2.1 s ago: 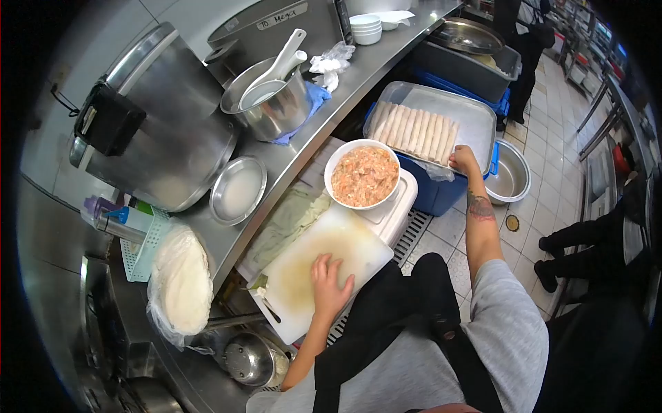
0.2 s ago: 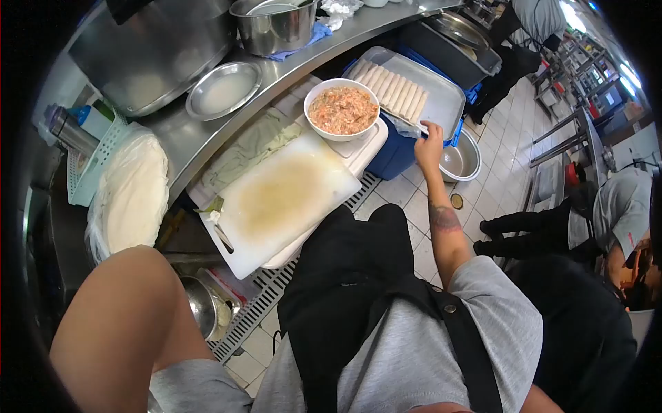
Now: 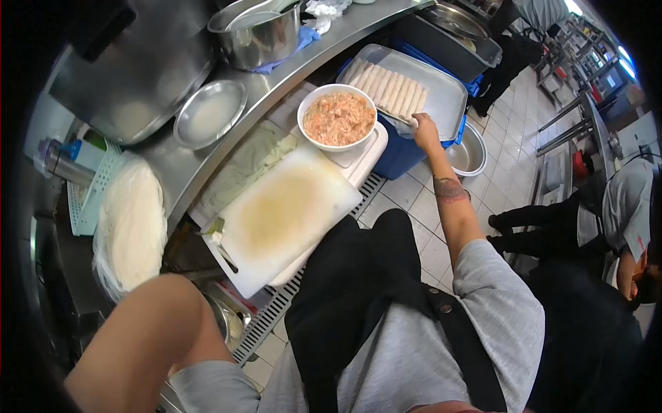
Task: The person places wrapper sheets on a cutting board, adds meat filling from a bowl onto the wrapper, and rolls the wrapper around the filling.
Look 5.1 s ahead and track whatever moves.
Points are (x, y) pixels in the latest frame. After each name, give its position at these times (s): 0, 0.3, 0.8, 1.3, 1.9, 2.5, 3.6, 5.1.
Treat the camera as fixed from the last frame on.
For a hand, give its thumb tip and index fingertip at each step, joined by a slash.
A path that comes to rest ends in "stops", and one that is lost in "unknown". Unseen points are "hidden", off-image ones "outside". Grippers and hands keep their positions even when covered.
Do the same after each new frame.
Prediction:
round white wrapper sheet: (134, 227) (134, 227) (134, 227) (134, 227) (134, 227) (134, 227) (135, 224) (94, 223)
right hand: (417, 125)/(412, 113) (411, 114)/(406, 105) (409, 113)/(404, 107) (386, 103)/(385, 95) (374, 94)/(385, 97) (384, 83)/(393, 76) (264, 195)/(259, 191) (82, 177)/(87, 176)

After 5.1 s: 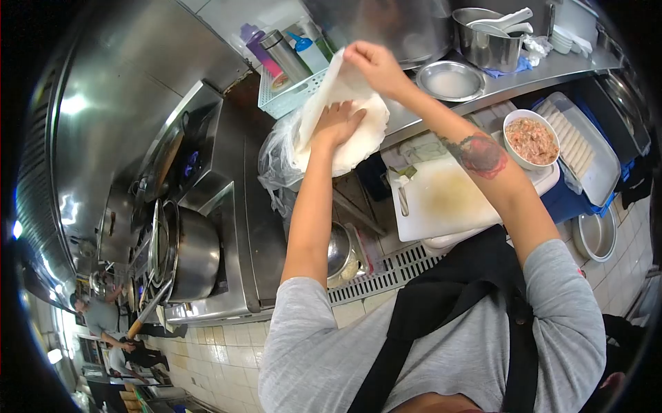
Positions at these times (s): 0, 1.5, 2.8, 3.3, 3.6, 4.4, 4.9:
round white wrapper sheet: (325, 95) (471, 203) (460, 200) stops
left hand: (361, 112)/(346, 105) (434, 203)/(431, 196) (409, 213)/(412, 197) (419, 213)/(422, 200) (420, 213)/(422, 200) (413, 206)/(411, 188) (405, 206)/(409, 186)
right hand: (344, 54)/(343, 58) (476, 160)/(469, 152) (453, 101)/(454, 93) (438, 187)/(441, 169) (463, 196)/(478, 169) (452, 103)/(449, 87) (431, 216)/(422, 186)

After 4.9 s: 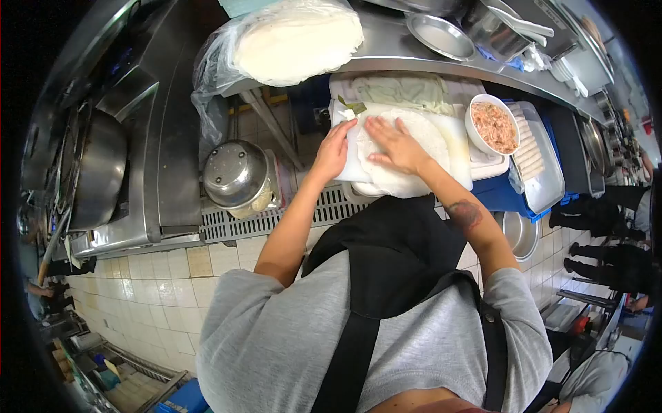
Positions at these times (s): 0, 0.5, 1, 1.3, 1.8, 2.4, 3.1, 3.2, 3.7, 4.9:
portion of pink meat filling: hidden hidden hidden hidden (492, 116) (518, 118) (508, 117) (509, 112) (525, 112) (526, 104)
right hand: (370, 160)/(369, 126) (380, 146)/(386, 123) (398, 143)/(418, 120) (456, 170)/(465, 158) (490, 125)/(488, 108) (519, 113)/(519, 110) (510, 118)/(510, 110) (512, 112)/(512, 105) (519, 110)/(526, 105) (524, 102)/(524, 99)

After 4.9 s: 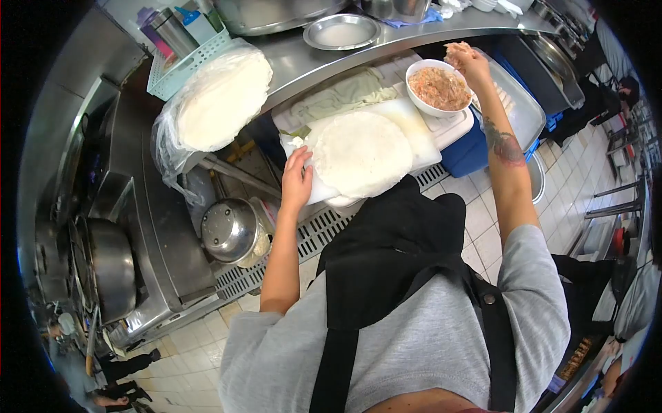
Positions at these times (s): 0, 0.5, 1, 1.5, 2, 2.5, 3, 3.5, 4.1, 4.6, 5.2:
portion of pink meat filling: (457, 51) (370, 150) (364, 169) (363, 170) (364, 167) (363, 167) (363, 167) (363, 167) (363, 166) (362, 167) (359, 170)
left hand: (310, 168)/(311, 154) (310, 166)/(308, 155) (363, 182)/(357, 161) (363, 183)/(359, 158) (354, 178)/(355, 157) (347, 175)/(342, 157) (346, 176)/(341, 161) (347, 177)/(341, 161) (362, 179)/(359, 153) (354, 176)/(353, 166) (357, 175)/(355, 170)
right hand: (454, 50)/(454, 46) (378, 149)/(365, 135) (376, 156)/(370, 149) (375, 155)/(372, 150) (438, 94)/(435, 87) (450, 75)/(451, 70) (425, 76)/(423, 72) (406, 108)/(396, 102) (372, 179)/(369, 154) (368, 173)/(365, 162) (364, 174)/(363, 167)

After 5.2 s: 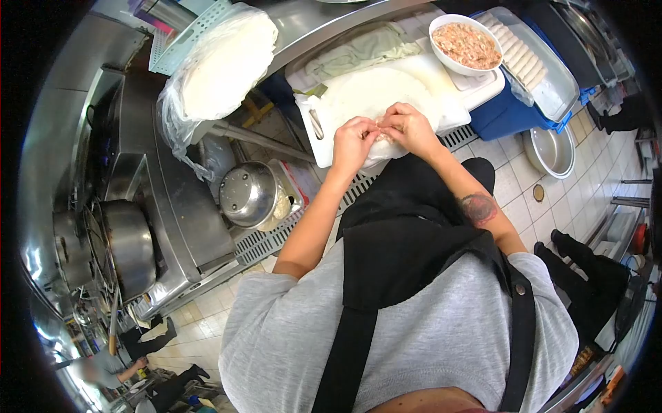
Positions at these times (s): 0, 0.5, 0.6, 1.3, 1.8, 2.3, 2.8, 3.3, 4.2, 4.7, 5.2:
portion of pink meat filling: (381, 130) (385, 129) (386, 131) (376, 134) (380, 133) (390, 128) (398, 127) (394, 128) (400, 128) (399, 127) (394, 130)
left hand: (378, 135)/(376, 129) (381, 139)/(380, 124) (380, 141)/(380, 126) (368, 145)/(369, 133) (365, 148)/(362, 130) (396, 135)/(393, 123) (403, 136)/(401, 127) (413, 132)/(410, 117) (391, 138)/(392, 125) (387, 137)/(384, 127) (367, 144)/(365, 131)
right hand: (386, 134)/(385, 126) (388, 142)/(384, 123) (388, 141)/(386, 126) (384, 145)/(380, 129) (404, 135)/(399, 121) (403, 137)/(398, 121) (414, 134)/(404, 119) (417, 124)/(417, 120) (423, 132)/(414, 117) (412, 134)/(407, 117) (422, 130)/(418, 118)

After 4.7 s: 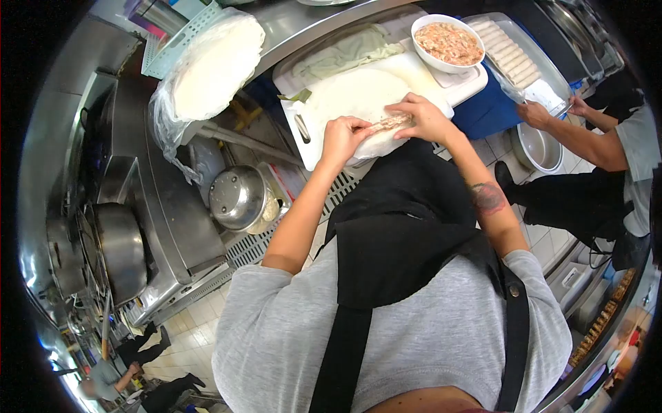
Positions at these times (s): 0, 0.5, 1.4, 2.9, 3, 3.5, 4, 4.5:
left hand: (372, 134)/(368, 125) (352, 142)/(350, 130) (363, 137)/(362, 129) (350, 145)/(345, 130) (355, 143)/(350, 129) (344, 152)/(335, 136) (384, 132)/(383, 122) (372, 134)/(367, 125)
right hand: (396, 130)/(390, 114) (405, 127)/(401, 115) (407, 127)/(404, 110) (412, 125)/(406, 112) (412, 126)/(406, 112) (414, 126)/(407, 112) (402, 129)/(397, 115) (390, 130)/(386, 123)

